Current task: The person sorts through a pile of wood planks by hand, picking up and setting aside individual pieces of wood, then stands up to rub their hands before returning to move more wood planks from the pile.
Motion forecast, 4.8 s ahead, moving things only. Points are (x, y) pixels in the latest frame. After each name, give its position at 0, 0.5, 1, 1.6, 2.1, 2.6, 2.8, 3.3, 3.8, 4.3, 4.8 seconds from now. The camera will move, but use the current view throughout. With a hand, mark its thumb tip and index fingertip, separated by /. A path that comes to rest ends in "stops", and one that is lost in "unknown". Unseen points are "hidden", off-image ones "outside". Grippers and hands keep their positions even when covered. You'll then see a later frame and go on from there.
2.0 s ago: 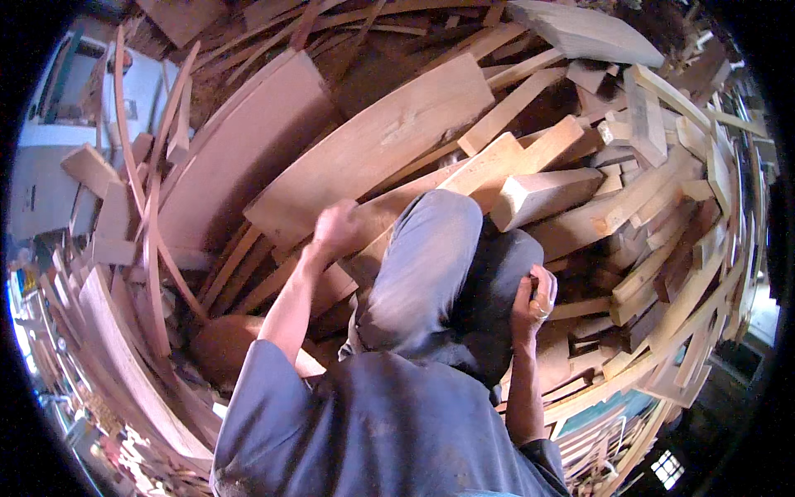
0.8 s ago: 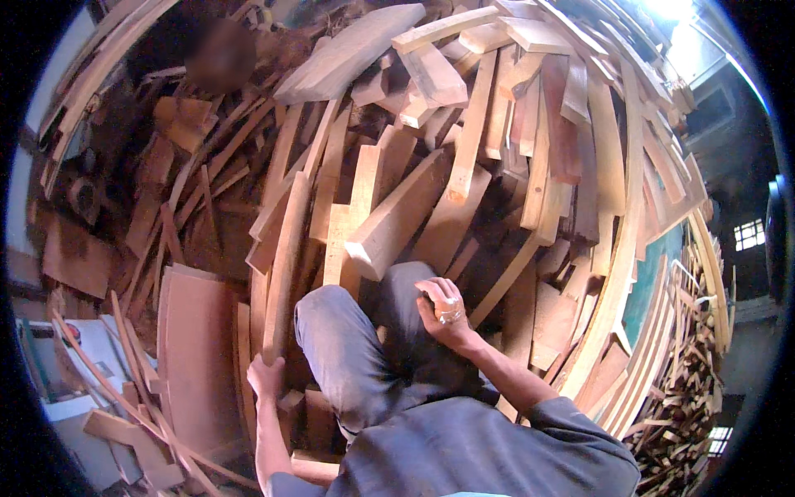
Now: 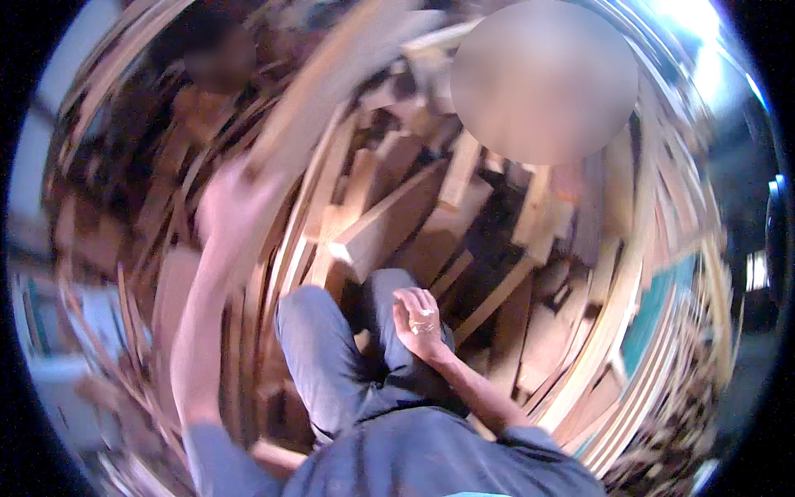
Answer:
wide pale plank: (317, 99) (526, 79) stops
long thin wood strip: (234, 369) (234, 369) (234, 369) (237, 376) (237, 374) (247, 337) (246, 312) (262, 292) (267, 301) (274, 300) (260, 312)
left hand: (297, 175)/(285, 164) (397, 250)/(389, 237) (266, 360)/(252, 355) (246, 351)/(238, 344) (245, 353)/(238, 347) (248, 373)/(239, 367) (245, 346)/(236, 346) (300, 231)/(286, 221) (257, 343)/(247, 334) (256, 370)/(251, 365) (247, 356)/(241, 350)
right hand: (399, 304)/(399, 292) (424, 298)/(422, 286) (422, 293)/(420, 283) (433, 286)/(433, 274) (435, 286)/(435, 275) (427, 291)/(424, 280) (425, 294)/(422, 283) (417, 294)/(421, 283) (426, 292)/(424, 281) stops

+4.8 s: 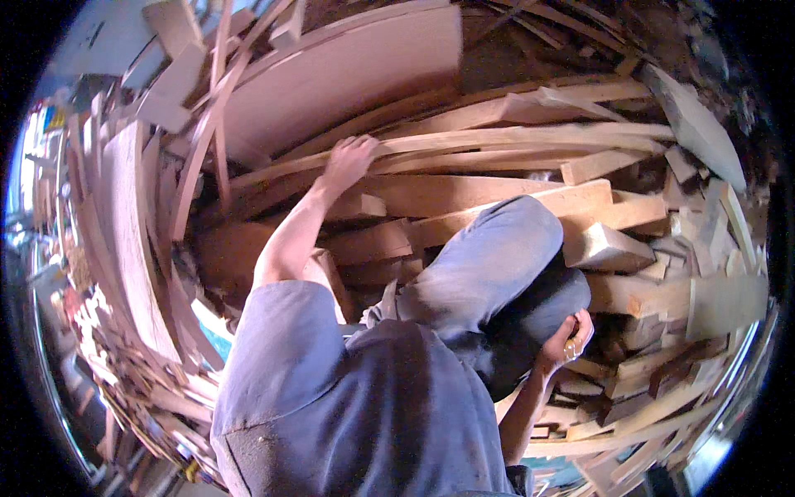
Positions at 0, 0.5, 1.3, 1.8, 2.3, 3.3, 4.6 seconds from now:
long thin wood strip: (435, 140) (465, 138) (690, 161) hidden hidden hidden hidden
left hand: (373, 153)/(374, 142) (430, 146)/(429, 132) (568, 143)/(570, 123) (683, 437)/(699, 429) (422, 148)/(412, 125) (409, 150)/(407, 129) (445, 193)/(449, 170)
right hand: (574, 316)/(581, 309) (576, 317)/(582, 310) (554, 302)/(570, 298) (533, 317)/(555, 311) (568, 318)/(577, 310) (564, 317)/(575, 310) (577, 316)/(583, 309)

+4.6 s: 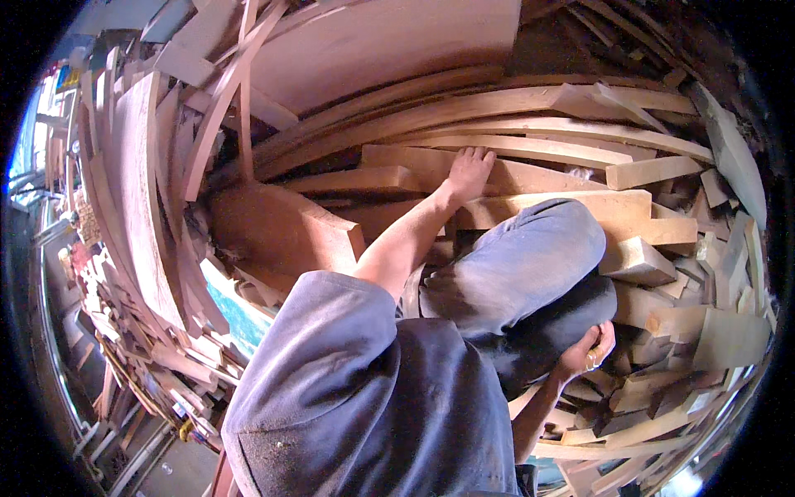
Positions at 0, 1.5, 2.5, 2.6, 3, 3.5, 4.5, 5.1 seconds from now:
thick pale plank: (342, 181) (534, 145) (516, 126) (515, 124) (519, 137) (571, 193) (716, 410) hidden
left hand: (482, 176)/(490, 154) (614, 103)/(600, 70) (419, 156)/(430, 108) (418, 154)/(433, 107) (415, 176)/(429, 121) (496, 158)/(495, 211) (656, 234)/(671, 207) (459, 205)/(445, 178)
right hand: (597, 327)/(604, 321) (589, 327)/(598, 322) (591, 326)/(599, 319) (593, 327)/(601, 320) (585, 323)/(599, 319) (585, 320)/(599, 319) (581, 316)/(595, 317) (589, 329)/(600, 324)

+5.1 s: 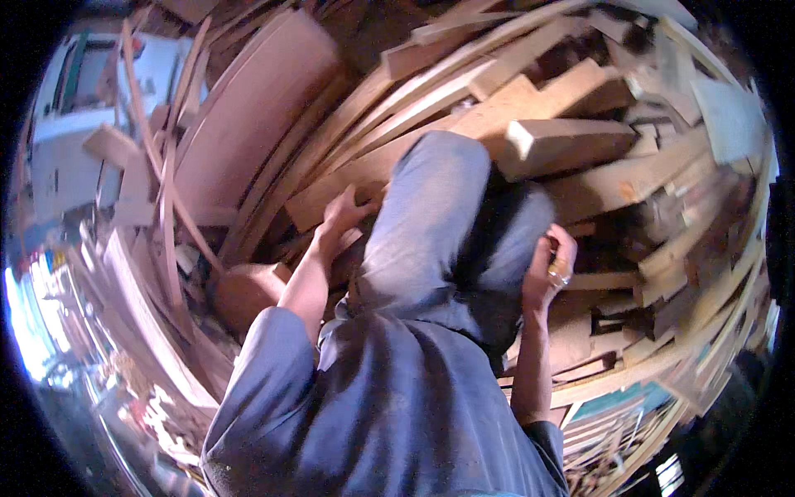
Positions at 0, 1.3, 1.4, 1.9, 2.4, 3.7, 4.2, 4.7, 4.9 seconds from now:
short reddish wood piece: (344, 240) (300, 160) (294, 105) (360, 90) (391, 84) hidden hidden hidden hidden
broad reddish plank: hidden (325, 248) (325, 248) (325, 248) hidden hidden (336, 257) (336, 259) (306, 248)
left hand: (376, 206)/(357, 191) (324, 117)/(286, 79) (295, 74)/(245, 38) (347, 157)/(292, 135) (356, 143)/(367, 141) (332, 185)/(323, 171) (358, 226)/(351, 202) (359, 215)/(351, 213) (318, 190)/(316, 197)

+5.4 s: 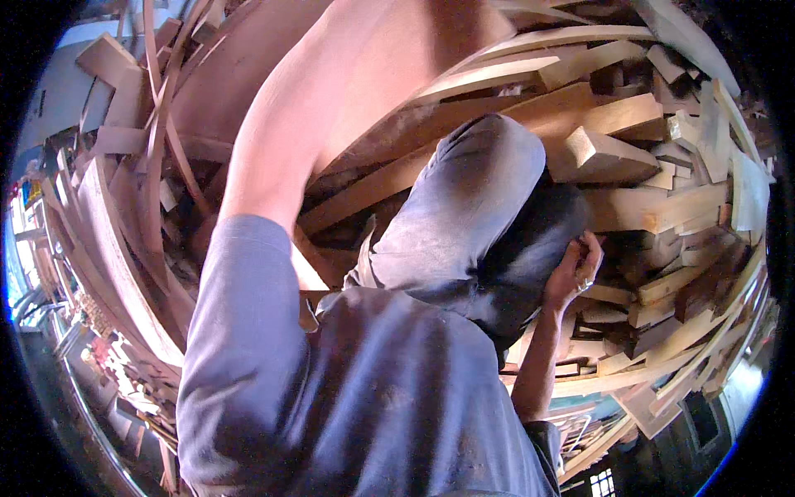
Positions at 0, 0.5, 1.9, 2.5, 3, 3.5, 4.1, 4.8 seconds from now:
broad reddish plank: (397, 68) (402, 69) (377, 50) (414, 16) stops
left hand: outside (377, 126)/(351, 83) (324, 90)/(320, 79) (309, 47)/(304, 29) (414, 83)/(413, 58) (504, 27)/(507, 7) outside (551, 80)/(530, 87)
right hand: (576, 242)/(585, 233) (576, 243)/(586, 233) (574, 242)/(583, 230) (570, 241)/(580, 232) (567, 243)/(577, 234) (556, 248)/(570, 240) (559, 247)/(569, 238) (558, 239)/(575, 231)

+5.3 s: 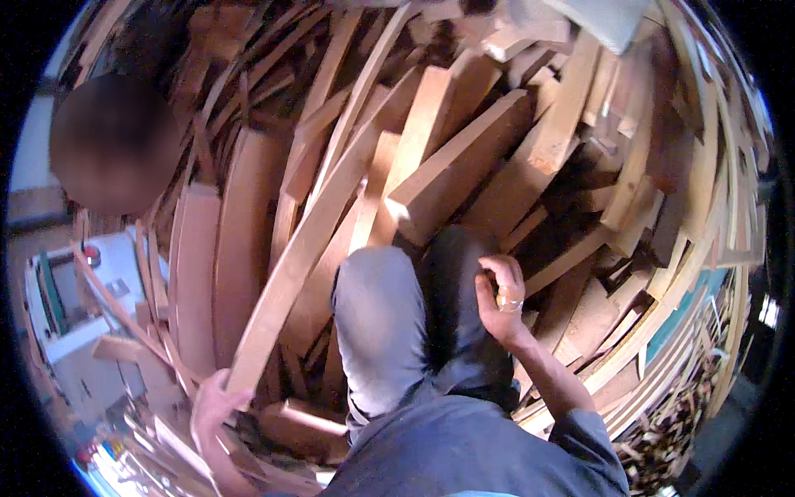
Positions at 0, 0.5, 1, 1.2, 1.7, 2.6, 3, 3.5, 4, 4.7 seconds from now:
long pale wood batten: (317, 230) (334, 221) (334, 231) (317, 246) (278, 208) hidden hidden hidden hidden hidden
left hand: (248, 387)/(239, 369) (301, 278)/(285, 261) (336, 267)/(322, 245) (309, 275)/(296, 255) (265, 272)/(278, 268) (627, 152)/(607, 83) (234, 395)/(217, 393) (329, 396)/(304, 408) (341, 393)/(306, 403) (341, 392)/(307, 403)
right hand: (481, 277)/(482, 260) (490, 273)/(490, 256) (487, 265)/(488, 252) (485, 265)/(484, 251) (475, 268)/(477, 253) (474, 271)/(482, 258) (481, 266)/(478, 253) (467, 220)/(456, 203) (469, 214)/(460, 197) (468, 213)/(460, 195)

